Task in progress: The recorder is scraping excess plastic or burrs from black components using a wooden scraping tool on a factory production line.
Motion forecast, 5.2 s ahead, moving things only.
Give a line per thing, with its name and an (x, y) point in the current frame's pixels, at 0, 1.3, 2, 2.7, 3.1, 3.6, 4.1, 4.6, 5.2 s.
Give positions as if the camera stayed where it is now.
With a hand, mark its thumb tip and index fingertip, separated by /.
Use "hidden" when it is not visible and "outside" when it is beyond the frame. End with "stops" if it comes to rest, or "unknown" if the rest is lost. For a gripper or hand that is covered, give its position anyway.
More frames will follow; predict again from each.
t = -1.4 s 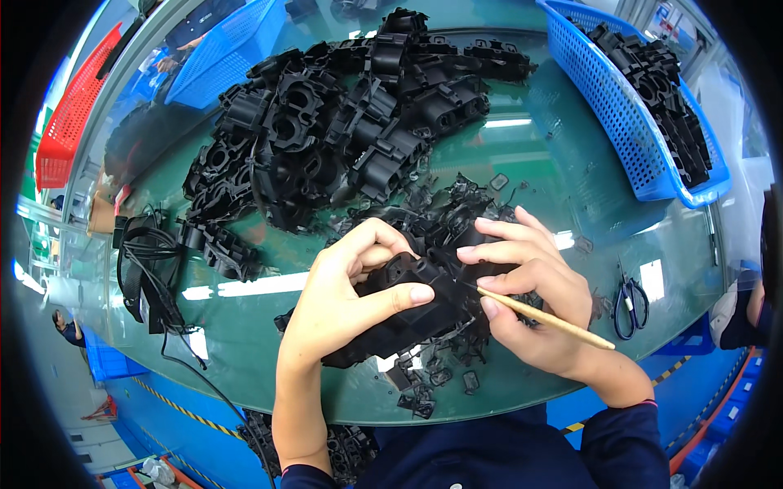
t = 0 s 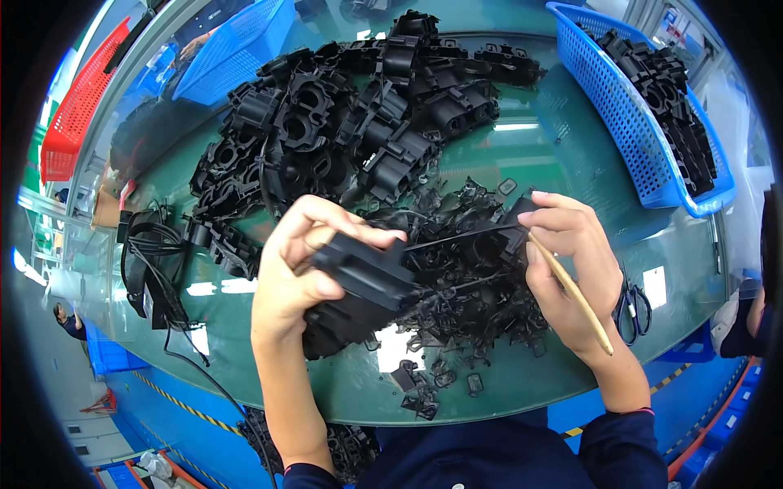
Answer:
wooden-handled scraping knife: (570, 291) (514, 304) (520, 388) (546, 362) (541, 371) (534, 367) (613, 269) (611, 292) (478, 383)
black molded two-hole component: (357, 287) (369, 273) (381, 307) (381, 293) (373, 296) (379, 292) (277, 292) (296, 251) (321, 295)
left hand: (340, 293)/(344, 220) (304, 214)/(349, 204) (435, 359)/(367, 255) (408, 349)/(424, 378) (408, 340)/(433, 383) (409, 349)/(441, 381) (311, 326)/(260, 252) (273, 265)/(312, 215) (318, 327)/(323, 256)
right hand: (533, 243)/(542, 237) (449, 292)/(450, 279) (467, 310)/(474, 318) (470, 363)/(472, 342) (470, 362)/(475, 351) (476, 334)/(483, 331) (561, 227)/(564, 223) (548, 282)/(550, 263) (413, 356)/(415, 341)

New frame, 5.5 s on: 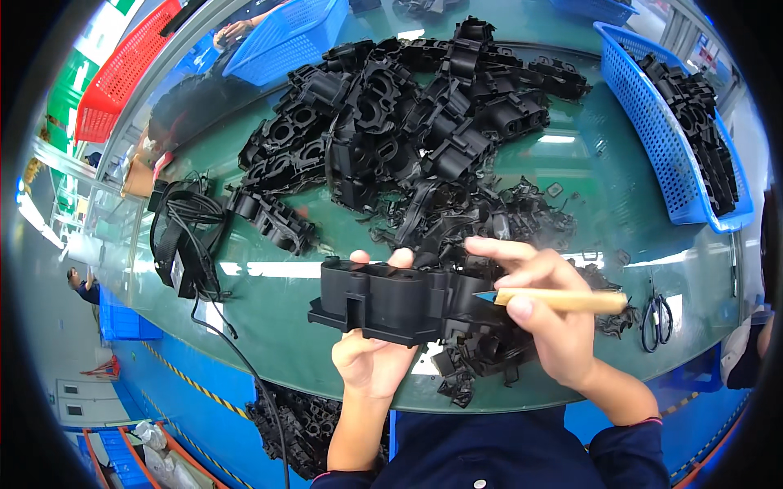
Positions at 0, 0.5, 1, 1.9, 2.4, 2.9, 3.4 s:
wooden-handled scraping knife: (557, 300) (542, 307) (537, 323) (534, 340) (527, 343) (546, 348) (499, 347)
black molded two-hole component: (379, 301) (398, 292) (393, 305) (388, 299) (389, 276) (389, 278) (398, 284)
left hand: (384, 346)/(355, 252) (347, 334)/(385, 241) (350, 343)/(369, 258) (347, 335)/(365, 253) (324, 287)/(373, 239) (330, 296)/(375, 247) (332, 292)/(373, 244)
right hand: (507, 305)/(498, 290) (491, 313)/(485, 301) (478, 320)/(479, 309) (487, 307)/(497, 299) (492, 300)/(498, 294) (488, 325)/(492, 306) (473, 343)/(467, 326)

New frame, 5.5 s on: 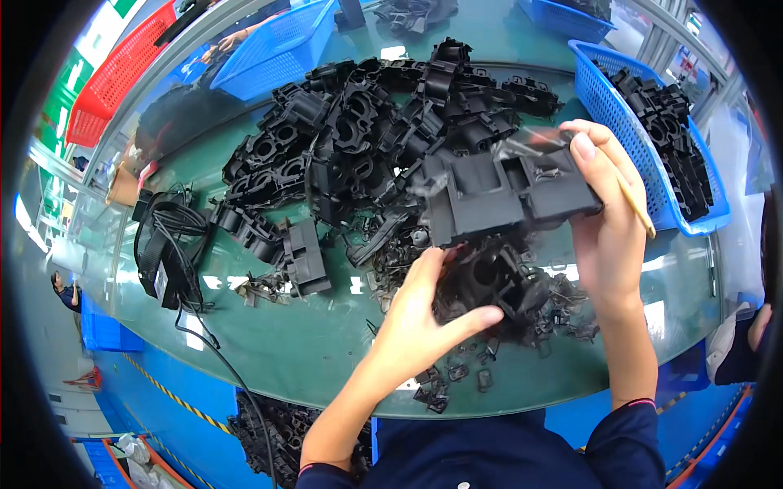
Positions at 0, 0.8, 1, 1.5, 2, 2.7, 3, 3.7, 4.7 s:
wooden-handled scraping knife: (634, 204) (562, 186) (559, 199) (563, 256) (599, 266) (582, 273) (566, 283) (597, 247) (549, 297)
black molded two-hole component: (508, 192) (493, 200) (462, 207) (471, 245) (456, 247) (467, 248) (463, 244) (448, 228) (457, 232)
left hand: (496, 313)/(458, 240) (499, 245)/(460, 141) (471, 231)/(458, 191) (488, 253)/(471, 205) (477, 271)/(465, 208) (461, 256)/(470, 196) (463, 255)/(473, 198) (454, 238)/(440, 181) (449, 234)/(448, 182)
right hand: (583, 143)/(561, 130) (512, 148)/(509, 143) (505, 174)/(499, 168) (512, 237)/(517, 230) (547, 235)/(548, 201) (523, 251)/(530, 233) (522, 249)/(526, 235) (548, 215)/(552, 206) (512, 256)/(516, 240)

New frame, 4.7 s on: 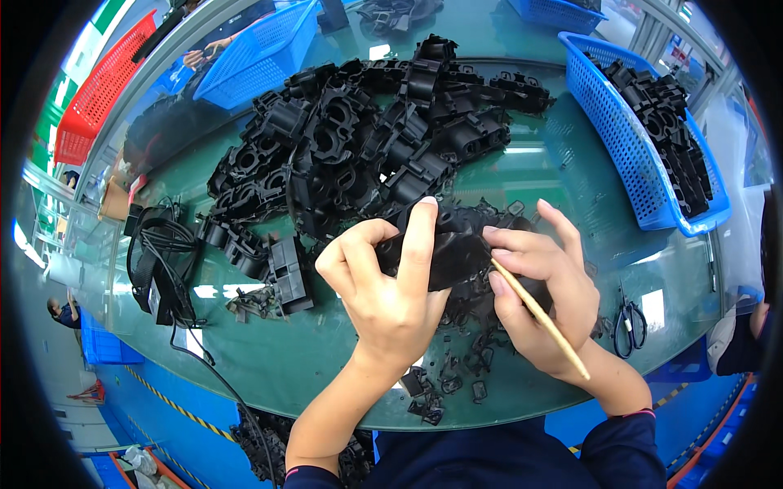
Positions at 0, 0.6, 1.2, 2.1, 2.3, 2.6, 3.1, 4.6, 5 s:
wooden-handled scraping knife: (540, 317) (534, 298) (562, 280) (565, 285) (549, 296) (577, 248) (623, 237) (566, 291) (604, 247)
black molded two-hole component: (440, 248) (450, 240) (458, 239) (459, 236) (458, 237) (466, 249) (449, 249) (439, 247) (436, 251)
left hand: (434, 248)/(428, 199) (447, 261)/(445, 203) (452, 262)/(437, 198) (449, 260)/(428, 196) (449, 263)/(431, 199) (456, 275)/(447, 206) (435, 248)/(442, 198) (446, 275)/(431, 195) (415, 230)/(436, 192)
right hand: (500, 272)/(503, 259) (504, 246)/(513, 234) (518, 239)/(527, 224) (514, 247)/(518, 233) (507, 250)/(514, 237) (547, 203)/(552, 195) (586, 189)/(590, 180) (510, 268)/(510, 257) (564, 221)/(548, 200)

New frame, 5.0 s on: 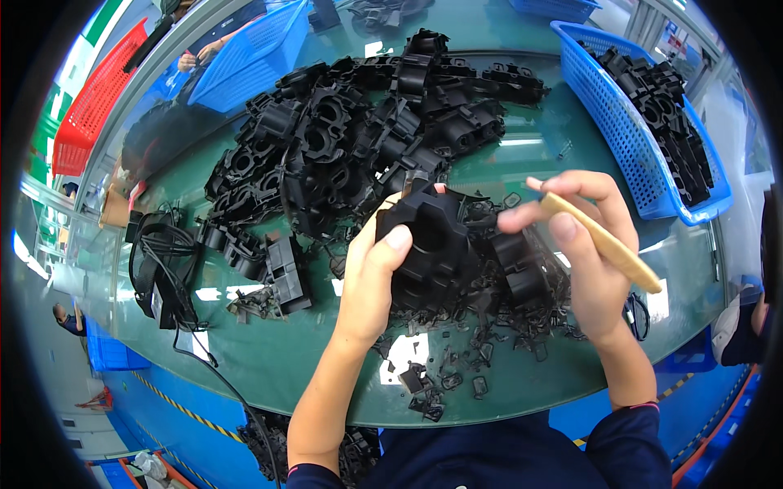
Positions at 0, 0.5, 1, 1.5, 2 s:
wooden-handled scraping knife: (599, 238) (537, 278) (534, 283) (553, 266) (567, 281)
black molded two-hole component: (428, 247) (433, 263) (411, 250) (399, 243) (432, 268)
left hand: (405, 227)/(428, 187) (456, 263)/(456, 223) (421, 231)/(412, 196) (357, 204)/(401, 193) (386, 200)/(463, 231)
right hand: (557, 212)/(540, 191) (473, 281)/(483, 260) (496, 278)/(503, 271) (502, 256)/(508, 243) (511, 252)/(499, 222)

